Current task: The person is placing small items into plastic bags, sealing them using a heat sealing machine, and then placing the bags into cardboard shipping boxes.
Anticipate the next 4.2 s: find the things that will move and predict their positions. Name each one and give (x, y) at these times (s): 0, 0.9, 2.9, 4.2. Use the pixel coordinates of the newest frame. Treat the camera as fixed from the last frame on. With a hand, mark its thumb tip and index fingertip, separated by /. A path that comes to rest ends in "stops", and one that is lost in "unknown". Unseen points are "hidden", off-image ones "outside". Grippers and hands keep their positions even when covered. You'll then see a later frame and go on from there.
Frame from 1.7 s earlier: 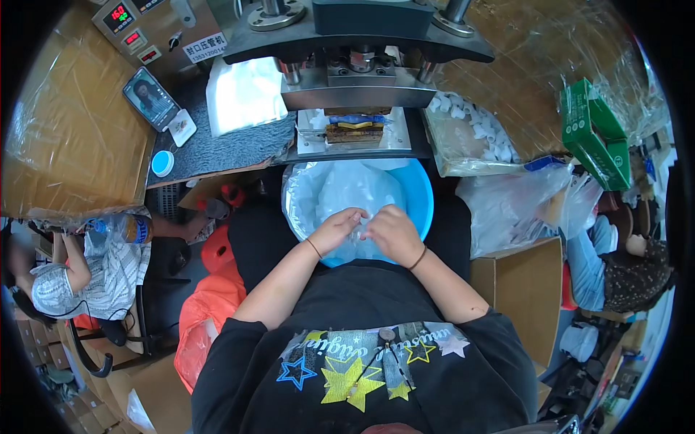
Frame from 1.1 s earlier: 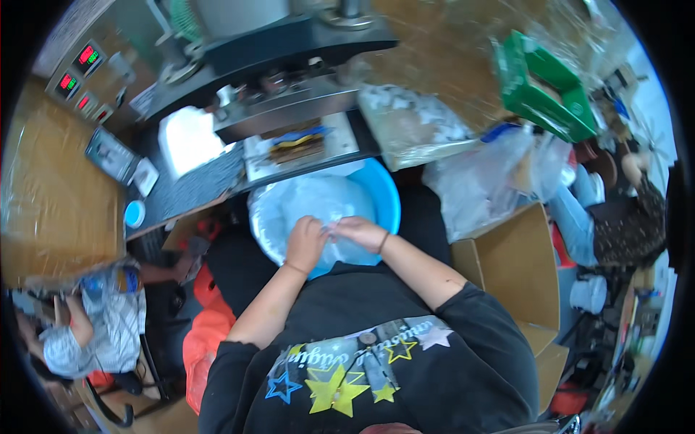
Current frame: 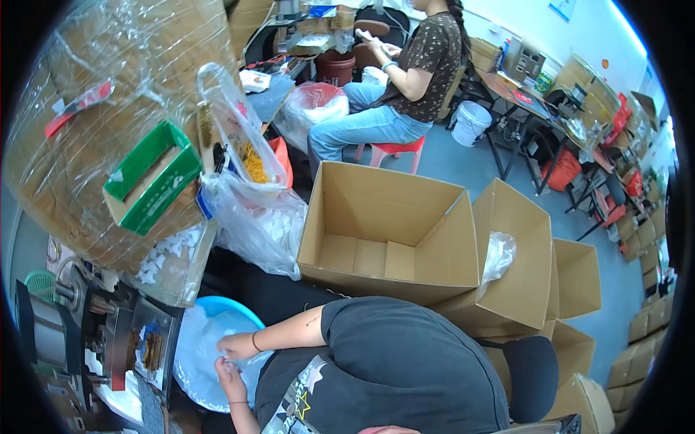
filled clear plastic bag: (219, 345) (207, 340) (546, 234) hidden
clear plastic liner bag: (192, 369) (192, 369) (192, 369) (219, 383)
left hand: (230, 364)/(225, 358) (225, 362)/(221, 356) (208, 402)/(211, 405) (215, 404)/(214, 408)
right hand: (225, 357)/(227, 355) (225, 365)/(223, 364) (523, 166)/(529, 163) (249, 380)/(250, 377)

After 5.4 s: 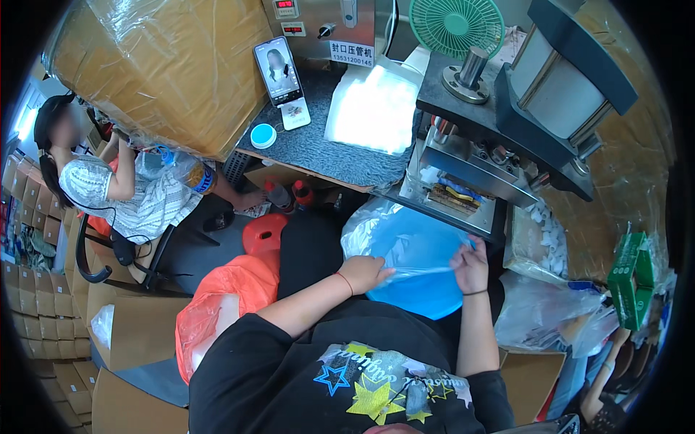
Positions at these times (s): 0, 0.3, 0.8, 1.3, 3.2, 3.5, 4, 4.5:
blue plastic basin: (410, 257) (410, 257) (419, 265) (420, 258) (417, 262) (419, 263) (417, 271) (419, 258)
clear plastic liner bag: (396, 247) (394, 249) (411, 261) (405, 261) (407, 262) (402, 260) (400, 266) (398, 255)
left hand: (393, 273)/(379, 267) (425, 273)/(435, 258) (423, 198)/(419, 184) (392, 205)/(387, 209) (371, 207)/(370, 205) (380, 191)/(374, 182) (395, 200)/(393, 187) (359, 224)/(360, 212)
right hand: (466, 247)/(471, 238) (444, 271)/(439, 270) (502, 271)/(504, 253) (479, 293)/(483, 281) (465, 234)/(475, 220) (471, 224)/(478, 212) (465, 243)/(467, 238) (486, 269)/(484, 268)

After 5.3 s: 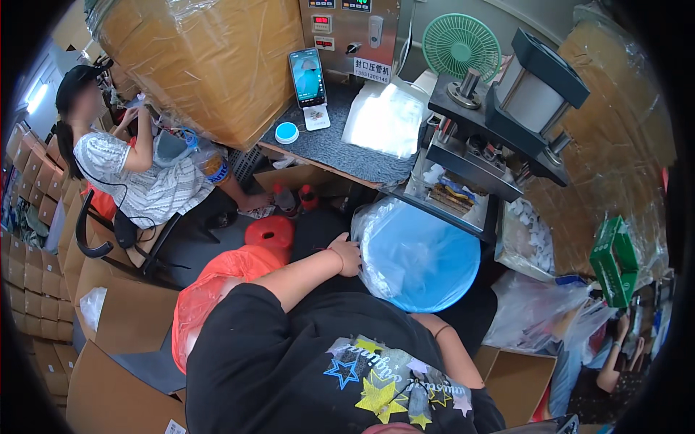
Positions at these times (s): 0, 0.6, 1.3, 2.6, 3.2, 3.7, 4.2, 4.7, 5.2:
blue plastic basin: (418, 255) (420, 257) (429, 240) stops
clear plastic liner bag: (400, 252) (403, 252) (427, 204) stops
clear plastic pouch: hidden hidden (380, 131) (451, 248) (453, 233) (442, 230) (442, 230) hidden hidden
clear plastic pouch: hidden hidden hidden hidden hidden hidden (415, 198) (446, 258) (439, 236)
white plastic spout: hidden hidden hidden (479, 241) (461, 210) hidden hidden hidden hidden
white plastic spout: hidden hidden hidden hidden hidden (524, 235) (494, 234) (469, 236) hidden
left hand: (356, 267)/(358, 263) (371, 224)/(371, 225) (405, 137)/(399, 115) (444, 264)/(445, 279) (437, 249)/(444, 249) (410, 180)/(401, 163) (389, 203)/(388, 206) (435, 257)/(439, 267) (434, 228)/(438, 227)
right hand: (402, 322)/(400, 317) (425, 315)/(420, 307) (517, 230)/(521, 220) (482, 235)/(480, 237) (525, 240)/(529, 229) (523, 239)/(529, 229) (492, 237)/(505, 229) (474, 232)/(474, 231) (493, 243)/(494, 238)

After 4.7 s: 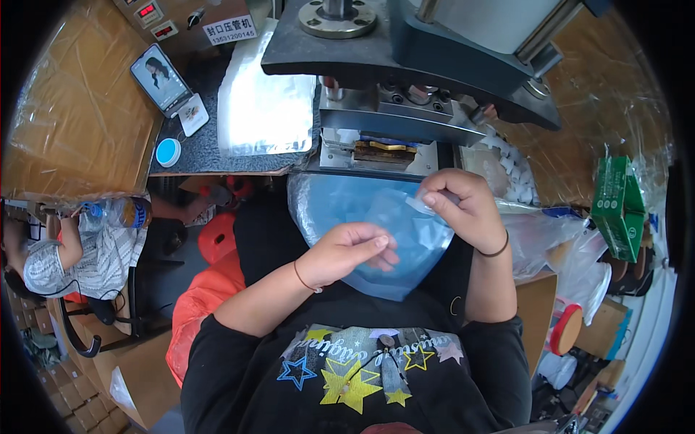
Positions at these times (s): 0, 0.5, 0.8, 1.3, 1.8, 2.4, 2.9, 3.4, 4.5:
clear plastic pouch: (396, 244) (383, 207) (377, 203) hidden hidden hidden hidden hidden hidden
clear plastic pouch: hidden hidden (268, 121) (366, 207) (395, 233) (381, 218) (381, 218) hidden hidden
clear plastic pouch: hidden hidden hidden hidden hidden hidden (363, 182) (399, 238) (381, 204)
white plastic spout: hidden (459, 196) (442, 203) (407, 180) (411, 185) hidden hidden hidden hidden
white plastic spout: hidden hidden hidden hidden hidden hidden (476, 193) (429, 201) hidden
left hand: (384, 239)/(394, 245) (373, 197)/(380, 190) (292, 151)/(276, 116) (342, 214)/(343, 217) (383, 241)/(393, 237) (319, 147)/(295, 121) (327, 198)/(328, 195) (387, 238)/(398, 243) (290, 181)/(293, 181)
right hand: (425, 199)/(426, 194) (456, 197)/(455, 189) (444, 200)/(443, 193) (404, 186)/(402, 178) (486, 167)/(494, 148) (483, 163)/(480, 144) (468, 187)/(474, 180) (438, 189)/(434, 183) (489, 169)/(489, 156)

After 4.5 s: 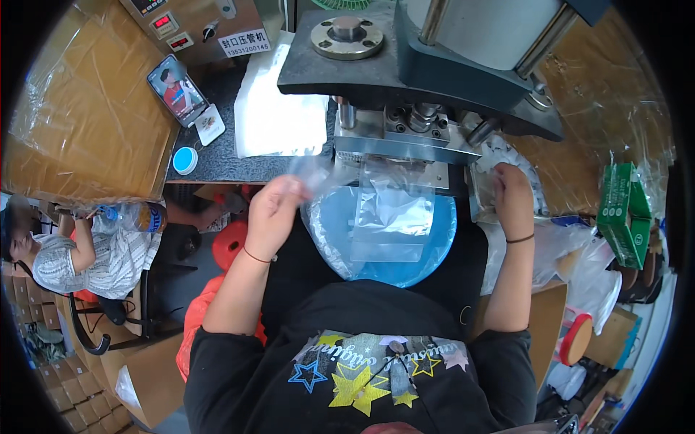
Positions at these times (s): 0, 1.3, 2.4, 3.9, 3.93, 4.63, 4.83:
clear plastic pouch: (313, 176) (391, 215) hidden hidden hidden hidden hidden
left hand: (305, 191)/(308, 191) (385, 204)/(392, 197) (364, 270)/(372, 264) (350, 280)/(353, 275) (346, 282)/(348, 276) outside unknown
right hand: (499, 180)/(499, 167) (489, 199)/(493, 197) (498, 359)/(500, 358) (421, 244)/(434, 220) (410, 247)/(419, 220) (337, 285)/(325, 275) (347, 267)/(344, 259)

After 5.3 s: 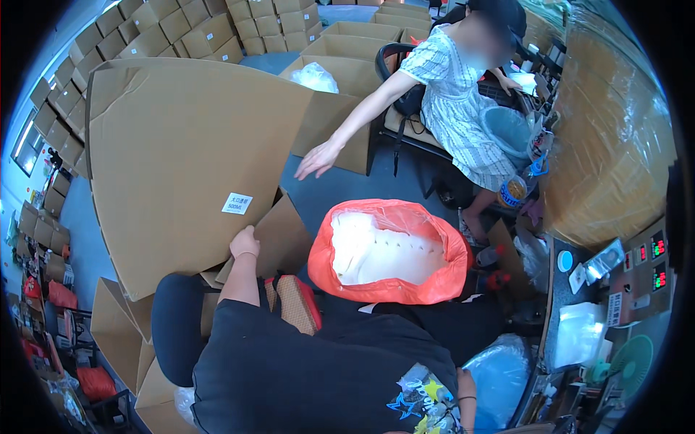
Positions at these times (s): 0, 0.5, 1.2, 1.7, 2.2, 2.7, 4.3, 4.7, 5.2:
large taped cardboard box with label: (190, 163) (227, 113) (279, 92) (279, 92) (279, 92) (279, 92) hidden hidden hidden
open cardboard box: (271, 241) (302, 191) (337, 178) (337, 178) (337, 178) (337, 178) hidden hidden hidden
open cardboard box: (141, 312) (141, 312) (141, 312) (162, 255) (181, 236) (229, 212) (140, 270) (140, 270) hidden
open cardboard box: (115, 331) (115, 331) (115, 331) (115, 331) (115, 331) (115, 331) (123, 335) (124, 330) (155, 260)
left hand: (256, 241)/(251, 237) (317, 172)/(315, 174) (287, 182)/(289, 193) (192, 274)/(184, 277) (232, 220)/(233, 230) (291, 202)/(283, 190) outside outside outside
right hand: (451, 375)/(455, 374) (455, 379)/(459, 378) (453, 372)/(458, 371) (447, 383)/(453, 382) (454, 391)/(455, 394) (443, 389)/(447, 387) (151, 335)/(146, 334) (147, 334)/(148, 331) (135, 263)/(137, 260)

